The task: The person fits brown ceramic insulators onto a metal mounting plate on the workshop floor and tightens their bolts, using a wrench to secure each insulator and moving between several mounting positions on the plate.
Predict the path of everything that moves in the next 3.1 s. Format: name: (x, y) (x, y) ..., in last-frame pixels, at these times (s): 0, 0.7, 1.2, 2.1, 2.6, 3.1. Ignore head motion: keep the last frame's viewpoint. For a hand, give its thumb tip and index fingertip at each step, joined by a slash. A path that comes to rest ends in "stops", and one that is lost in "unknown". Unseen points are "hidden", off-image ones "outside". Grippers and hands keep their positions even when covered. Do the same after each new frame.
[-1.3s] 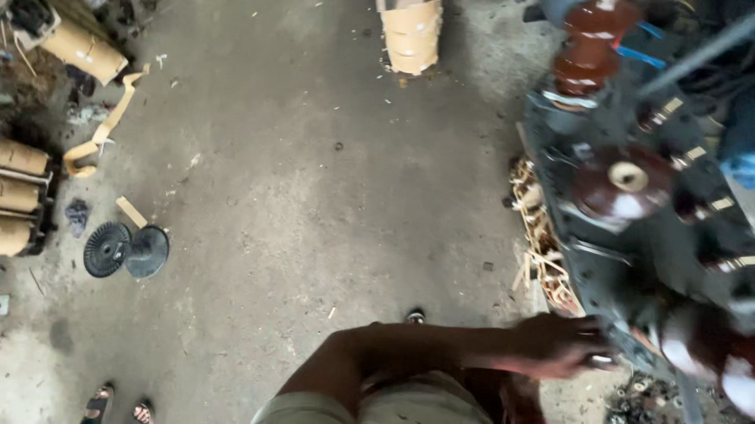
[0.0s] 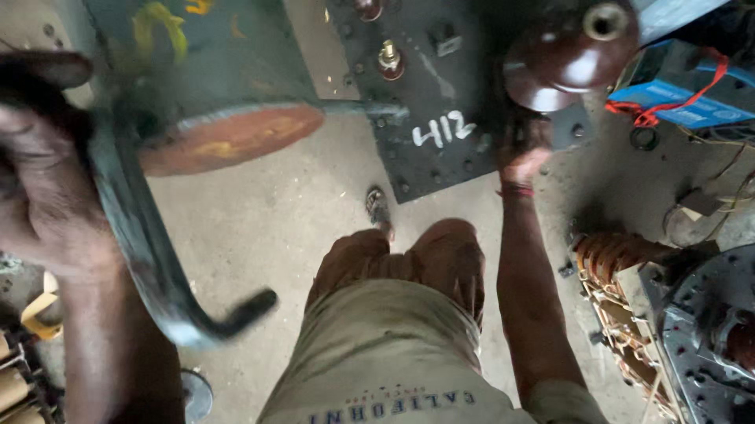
handful of metal nuts and bolts: (530, 132) (526, 151) (523, 148) (526, 146) (526, 141) (434, 207)
left hand: (26, 125)/(56, 122) (74, 200)/(71, 191) (82, 214)/(79, 204) (88, 220)/(83, 206) (95, 225)/(89, 211) (434, 177)/(441, 184)
right hand: (512, 119)/(516, 111) (522, 135)/(525, 131) (516, 131)/(526, 130) (516, 128)/(525, 130) (518, 120)/(530, 122) (423, 213)/(417, 207)

